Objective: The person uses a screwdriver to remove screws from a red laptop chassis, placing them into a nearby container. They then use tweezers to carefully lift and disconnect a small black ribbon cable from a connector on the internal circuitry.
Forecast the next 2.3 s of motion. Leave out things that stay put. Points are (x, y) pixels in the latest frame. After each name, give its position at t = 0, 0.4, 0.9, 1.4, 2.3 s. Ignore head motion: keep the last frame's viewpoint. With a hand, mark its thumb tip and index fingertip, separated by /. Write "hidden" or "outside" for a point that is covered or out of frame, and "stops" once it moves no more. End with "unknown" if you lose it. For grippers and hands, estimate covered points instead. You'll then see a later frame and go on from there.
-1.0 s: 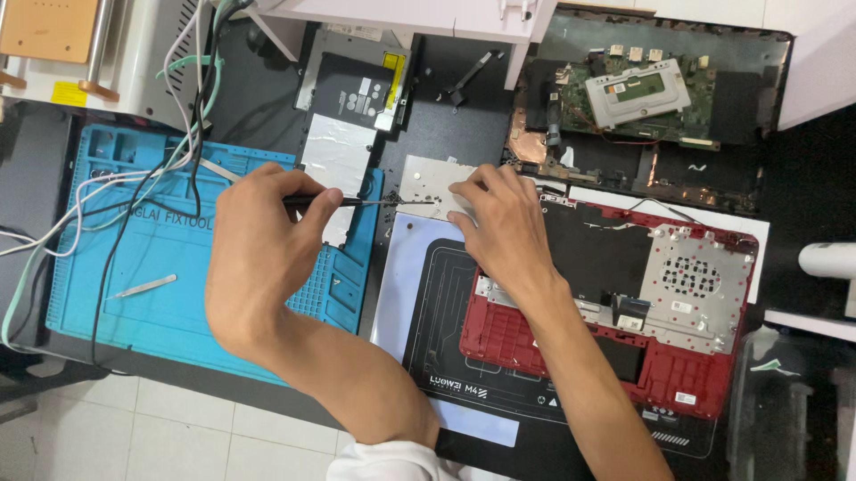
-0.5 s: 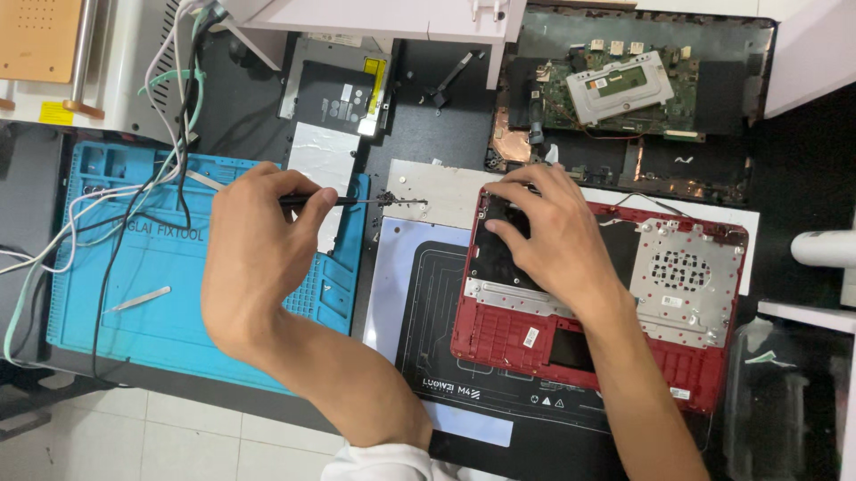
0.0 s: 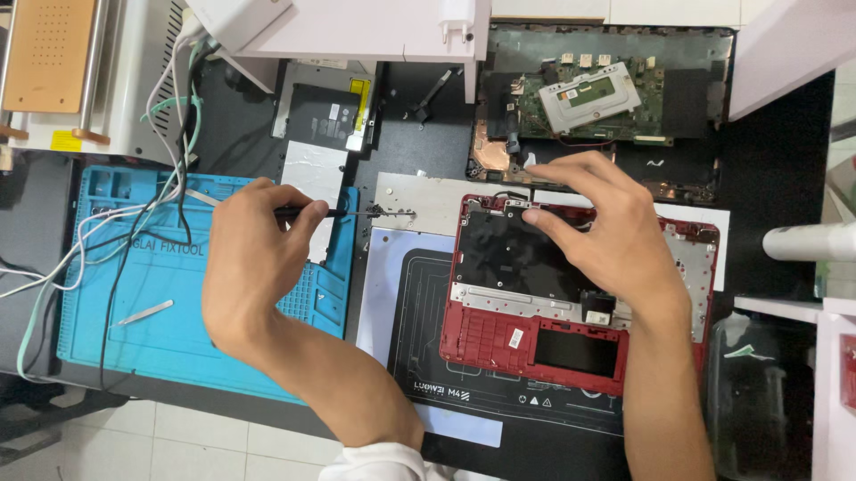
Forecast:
black-handled screwdriver: (338, 212) (351, 204) (351, 211) (313, 214) (492, 207)
left hand: (322, 206)/(309, 203) (326, 197)/(316, 198) (328, 201)/(317, 202) (286, 209)/(277, 211) (457, 203)/(451, 186)
right hand: (526, 218)/(532, 167) (500, 221)/(504, 180) (440, 223)/(445, 216) (424, 207)/(419, 202) (649, 195)/(668, 179)

